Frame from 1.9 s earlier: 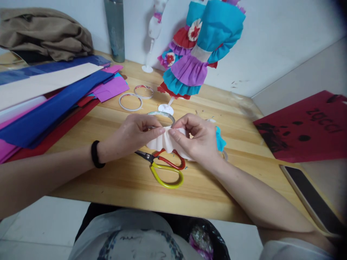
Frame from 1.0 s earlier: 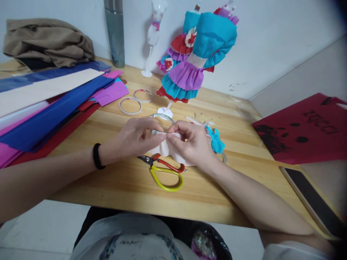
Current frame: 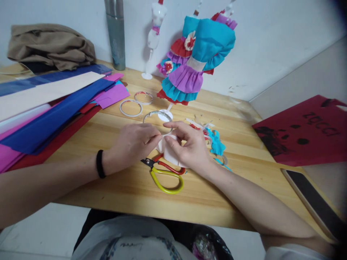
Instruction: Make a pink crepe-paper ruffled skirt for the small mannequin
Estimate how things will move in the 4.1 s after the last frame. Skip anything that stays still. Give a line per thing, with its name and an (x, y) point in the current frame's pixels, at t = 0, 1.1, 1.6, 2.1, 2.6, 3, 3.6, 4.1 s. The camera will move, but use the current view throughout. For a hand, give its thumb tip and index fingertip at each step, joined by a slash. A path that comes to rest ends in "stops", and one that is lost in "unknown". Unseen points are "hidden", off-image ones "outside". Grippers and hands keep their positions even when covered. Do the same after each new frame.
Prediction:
left hand: (157, 135)/(154, 143) (160, 133)/(156, 140) (159, 134)/(157, 141) (160, 135)/(159, 141) (162, 136)/(157, 145) (161, 120)/(161, 132) (162, 137)/(154, 147) (160, 135)/(146, 146)
right hand: (168, 138)/(162, 128) (169, 136)/(169, 139) (168, 137)/(167, 140) (168, 136)/(174, 138) (168, 138)/(170, 139) (171, 135)/(175, 138) (166, 141)/(164, 133) (169, 146)/(162, 121)

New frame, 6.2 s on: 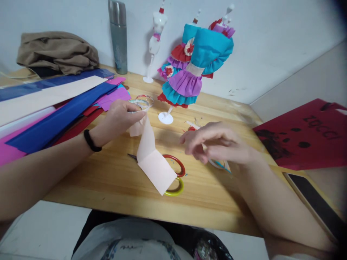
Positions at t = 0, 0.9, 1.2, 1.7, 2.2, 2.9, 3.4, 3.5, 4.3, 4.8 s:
pale pink crepe-paper strip: (150, 153) (165, 143) (183, 147) (170, 157) (178, 149) (175, 161) (175, 161) (175, 161) (176, 159) (176, 164)
thin tape roll with printed core: (138, 106) (138, 98) (134, 97) (148, 107) (156, 118) (160, 129) (161, 130) stops
left hand: (143, 114)/(135, 123) (145, 107)/(139, 118) (139, 104)/(134, 114) (154, 121)/(142, 132) (159, 132)/(144, 140) (164, 141)/(147, 149) (165, 144)/(148, 151) (165, 144)/(147, 150) (159, 116)/(155, 131) (165, 140)/(154, 148)
right hand: (198, 152)/(187, 155) (179, 166)/(170, 158) (208, 187)/(194, 178) (183, 133)/(166, 129) (177, 139)/(181, 138) (165, 145)/(164, 147) (169, 141)/(174, 146) (168, 141)/(175, 146) (172, 141)/(174, 144) (169, 141)/(168, 145)

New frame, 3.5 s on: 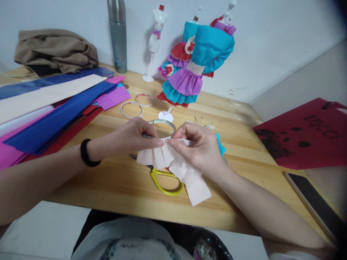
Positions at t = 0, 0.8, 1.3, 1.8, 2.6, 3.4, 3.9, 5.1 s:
thin tape roll with printed core: (161, 129) (163, 132) (161, 131) (152, 119) (158, 128) (160, 129) (162, 126) (156, 128)
left hand: (165, 144)/(146, 150) (158, 115)/(155, 130) (164, 140)/(153, 147) (157, 134)/(146, 141) (159, 134)/(145, 144) (159, 136)/(148, 146) (164, 139)/(152, 148) (157, 136)/(149, 143)
right hand: (168, 140)/(175, 145) (172, 140)/(174, 143) (169, 141)/(168, 144) (165, 142)/(163, 126) (166, 140)/(168, 145) (166, 140)/(172, 142) (166, 141)/(172, 141) (165, 142)/(162, 130)

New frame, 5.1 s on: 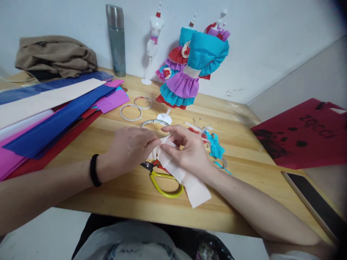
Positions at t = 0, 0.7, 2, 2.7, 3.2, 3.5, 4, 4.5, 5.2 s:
pale pink crepe-paper strip: (175, 166) (178, 163) (177, 161) (177, 158) (178, 164) stops
right hand: (164, 144)/(160, 132) (166, 141)/(168, 145) (166, 140)/(171, 145) (166, 139)/(172, 144) (163, 148)/(166, 152) (164, 145)/(168, 152) (166, 143)/(171, 148) stops

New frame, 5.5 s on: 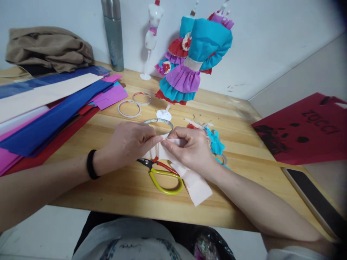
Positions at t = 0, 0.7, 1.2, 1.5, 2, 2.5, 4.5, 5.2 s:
pale pink crepe-paper strip: (175, 162) (176, 160) (176, 159) (176, 159) (177, 160) (176, 157) (177, 142) (177, 139)
thin tape roll with printed core: (158, 128) (156, 127) (158, 127) (159, 128) (160, 127) (157, 124) (165, 112) hidden
left hand: (157, 136)/(144, 146) (159, 135)/(147, 143) (161, 136)/(147, 144) (161, 137)/(148, 145) (163, 142)/(150, 148) (156, 131)/(143, 142) (152, 116)/(151, 101) (167, 142)/(161, 147)
right hand: (164, 141)/(171, 149) (163, 142)/(163, 145) (166, 139)/(171, 143) (165, 138)/(171, 143) (163, 138)/(173, 146) (166, 137)/(172, 143) (171, 126)/(176, 127) (174, 122)/(177, 125)

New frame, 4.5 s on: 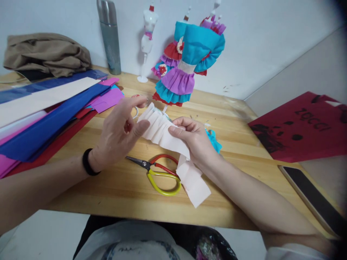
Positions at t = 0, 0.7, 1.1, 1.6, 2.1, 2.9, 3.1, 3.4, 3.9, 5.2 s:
pale pink crepe-paper strip: (173, 143) (174, 140) (173, 142) (172, 148) (171, 162) (169, 165) (168, 166) (167, 164) (172, 156) (174, 164)
thin tape roll with printed core: (161, 114) hidden hidden (160, 117) (153, 127) (152, 123) (151, 123) (147, 117) (153, 124) (152, 126)
left hand: (148, 118)/(147, 104) (164, 144)/(158, 148) (162, 143)/(156, 151) (154, 181)/(146, 196) (159, 141)/(148, 146) (148, 139)/(146, 146) (147, 140)/(145, 146) (148, 135)/(141, 143) (154, 135)/(145, 143) (153, 136)/(148, 140)
right hand: (167, 127)/(172, 129) (170, 123)/(174, 126) (167, 127)/(172, 129) (164, 131)/(169, 132) (160, 142)/(160, 141) (156, 147)/(159, 121) (157, 144)/(160, 121) (156, 145)/(161, 123) (161, 136)/(172, 137) (161, 141)/(157, 145)

